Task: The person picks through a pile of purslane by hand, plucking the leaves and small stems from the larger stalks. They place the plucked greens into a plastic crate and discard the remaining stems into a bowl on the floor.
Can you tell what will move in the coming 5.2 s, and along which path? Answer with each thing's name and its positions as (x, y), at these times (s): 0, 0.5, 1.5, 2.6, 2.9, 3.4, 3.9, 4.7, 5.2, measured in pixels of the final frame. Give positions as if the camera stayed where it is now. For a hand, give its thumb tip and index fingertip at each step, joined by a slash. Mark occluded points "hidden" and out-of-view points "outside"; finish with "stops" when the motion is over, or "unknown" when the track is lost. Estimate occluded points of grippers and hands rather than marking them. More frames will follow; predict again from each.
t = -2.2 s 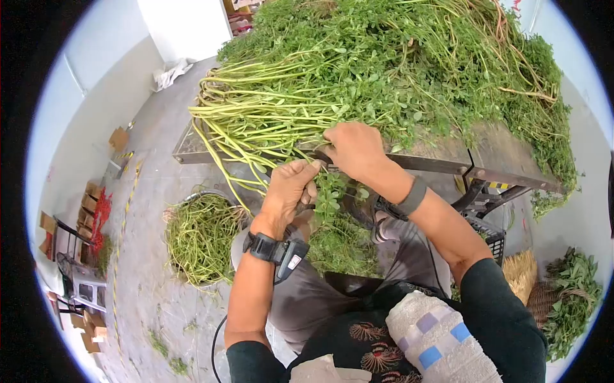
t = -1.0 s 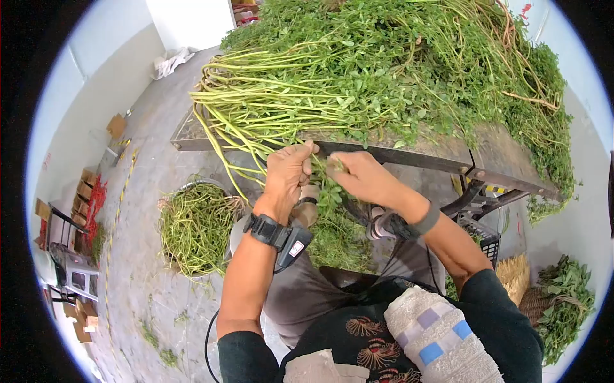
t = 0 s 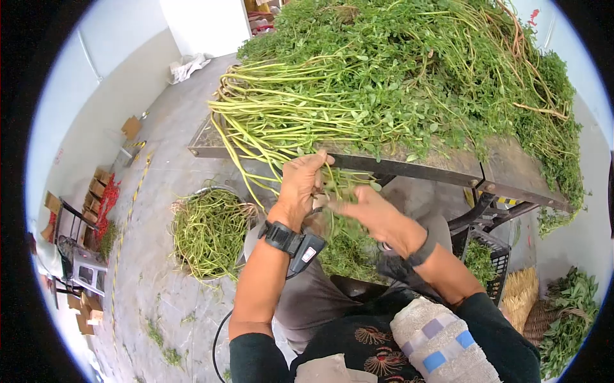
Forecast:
bunch of long purslane stalks: (269, 153) (281, 156) (288, 164) (288, 164) (280, 164) (276, 161) (275, 157) (325, 109) (313, 139)
handful of leafy purslane sprigs: (347, 215) (380, 208) (393, 259) (419, 265) (391, 250) (311, 198) (313, 236) (421, 167) (433, 145)
left hand: (324, 151)/(331, 161) (347, 161)/(351, 185) (348, 207)/(339, 211) (331, 242)/(320, 237) (292, 183)/(285, 197) (286, 180)/(286, 201) (284, 189)/(270, 198) (319, 124)/(333, 110) (308, 160)/(333, 144)
right hand: (330, 201)/(327, 201) (366, 212)/(362, 211) (383, 255)/(378, 250) (407, 265)/(405, 267) (376, 254)/(371, 252) (303, 209)/(311, 192) (316, 235)/(320, 228) (409, 172)/(404, 158) (410, 140)/(403, 134)

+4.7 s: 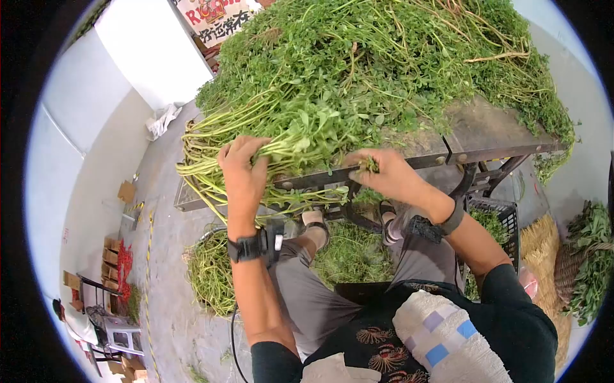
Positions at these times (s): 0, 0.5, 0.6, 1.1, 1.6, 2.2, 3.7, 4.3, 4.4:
bunch of long purslane stalks: (257, 148) (255, 179) (253, 183) (242, 188) (243, 193) (245, 189) (241, 190) stops
handful of leafy purslane sprigs: (367, 168) (353, 150) (313, 174) (312, 200) (323, 197) (304, 225) (307, 194) (325, 241) (343, 226)
left hand: (261, 160)/(269, 144) (263, 195)/(277, 175) (255, 197)/(271, 176) (245, 191)/(254, 196) (266, 191)/(264, 208) (265, 186)/(268, 197) (248, 190)/(260, 201) (248, 187)/(254, 207) (248, 187)/(256, 208)
right hand: (355, 177)/(349, 164) (326, 156)/(324, 149) (305, 187)/(302, 174) (308, 209)/(307, 199) (306, 199)/(306, 187) (284, 229)/(288, 228) (292, 203)/(290, 194) (325, 252)/(321, 246) (326, 227)/(327, 223)

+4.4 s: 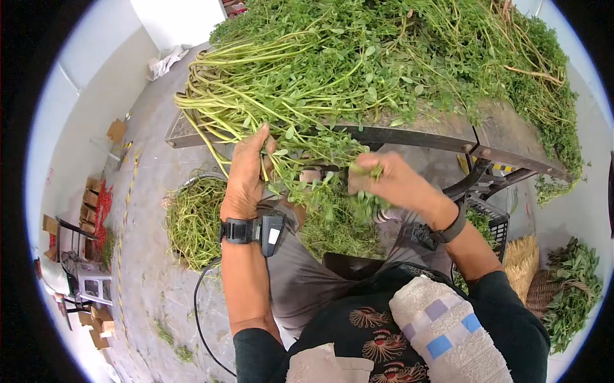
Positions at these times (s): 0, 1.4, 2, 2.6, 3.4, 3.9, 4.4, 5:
bunch of long purslane stalks: (255, 126) (259, 125) (253, 120) (251, 119) (235, 126) (233, 124) (232, 122) (223, 118)
handful of leafy purslane sprigs: (366, 190) (335, 204) (349, 151) (301, 165) (331, 170) (278, 135) (291, 134) (258, 115)
left hand: (263, 123)/(268, 149) (276, 123)/(282, 146) (268, 123)/(278, 134) (279, 124)/(270, 133) (255, 131)/(259, 147) (259, 133)/(265, 142) (249, 123)/(256, 127) (237, 121)/(251, 120)
right hand: (349, 186)/(347, 183) (320, 208)/(326, 203) (338, 143)/(335, 140) (310, 169)/(311, 161) (314, 173)/(309, 172) (266, 133)/(280, 128) (274, 113)/(289, 127) (255, 121)/(268, 107)

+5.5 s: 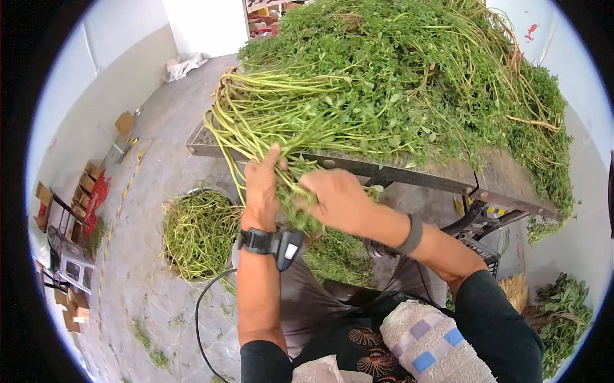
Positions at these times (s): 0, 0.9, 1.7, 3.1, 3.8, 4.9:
bunch of long purslane stalks: (261, 142) (264, 149) (264, 148) (269, 151) (280, 156) (279, 159)
handful of leafy purslane sprigs: (302, 206) (377, 140) (316, 164) (317, 198) (418, 241) hidden
left hand: (278, 146)/(281, 156) (280, 148)/(283, 154) (283, 148)/(283, 149) (284, 142)/(286, 149) (280, 161)/(272, 148) (285, 185)/(278, 154)
right hand: (300, 197)/(313, 188) (351, 137)/(352, 127) (313, 160)/(306, 145) (299, 196)/(315, 189) (406, 245)/(403, 239) (497, 291)/(502, 287)

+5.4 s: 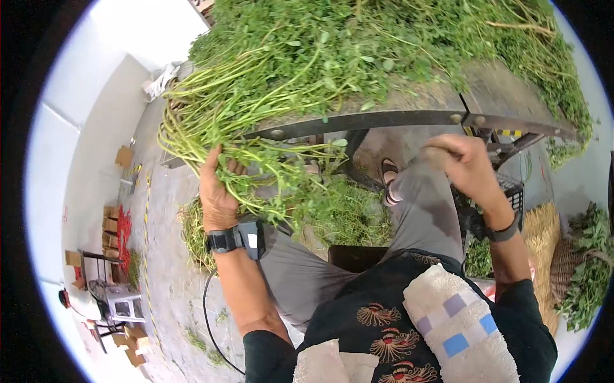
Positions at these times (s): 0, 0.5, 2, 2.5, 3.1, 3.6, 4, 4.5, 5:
bunch of long purslane stalks: (216, 148) (207, 149) (208, 149) (209, 149) (204, 152) (202, 152) (192, 165) (224, 140) (220, 153)
handful of leafy purslane sprigs: hidden hidden (329, 170) (276, 172) (322, 195) (317, 154) (281, 157) (294, 170) (311, 186)
left hand: (215, 142)/(222, 154) (218, 145)/(228, 146) (217, 139)/(226, 144) (222, 139)/(228, 144) (212, 141)/(224, 142) (215, 147)/(227, 140) (208, 145)/(222, 142) (244, 135)/(242, 139) (236, 147)/(244, 148)
right hand: (430, 153)/(426, 148) (255, 163)/(264, 146) (324, 192)/(330, 202) (270, 172)/(283, 155) (322, 191)/(324, 199) (311, 140)/(302, 136) (278, 171)/(278, 161) (287, 150)/(293, 141) (304, 195)/(305, 186)

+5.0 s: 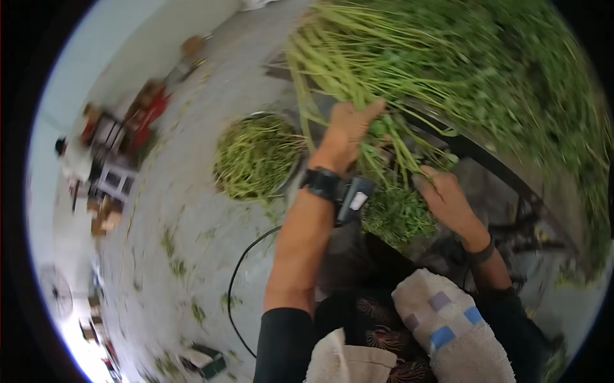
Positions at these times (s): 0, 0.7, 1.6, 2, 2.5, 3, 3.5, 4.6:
bunch of long purslane stalks: (360, 98) (354, 88) (351, 90) (352, 90) (344, 91) (344, 92) (352, 99) (352, 99)
handful of leafy purslane sprigs: (422, 180) (447, 181) (397, 197) (389, 214) (440, 215) (412, 187) (432, 202) (490, 225)
thin purslane stem: hidden hidden hidden hidden hidden hidden (415, 211) (363, 154)
left hand: (377, 103)/(377, 108) (372, 86)/(376, 92) (367, 86)/(375, 96) (364, 87)/(362, 99) (357, 84)/(360, 92) (360, 91)/(360, 96) (419, 183)/(406, 190) (335, 105)/(356, 110)
right hand: (414, 184)/(415, 176) (449, 155)/(440, 153) (386, 174)/(375, 169) (372, 199)/(372, 202) (430, 208)/(427, 203) (419, 165)/(408, 163) (424, 202)/(417, 197) (485, 201)/(473, 207)

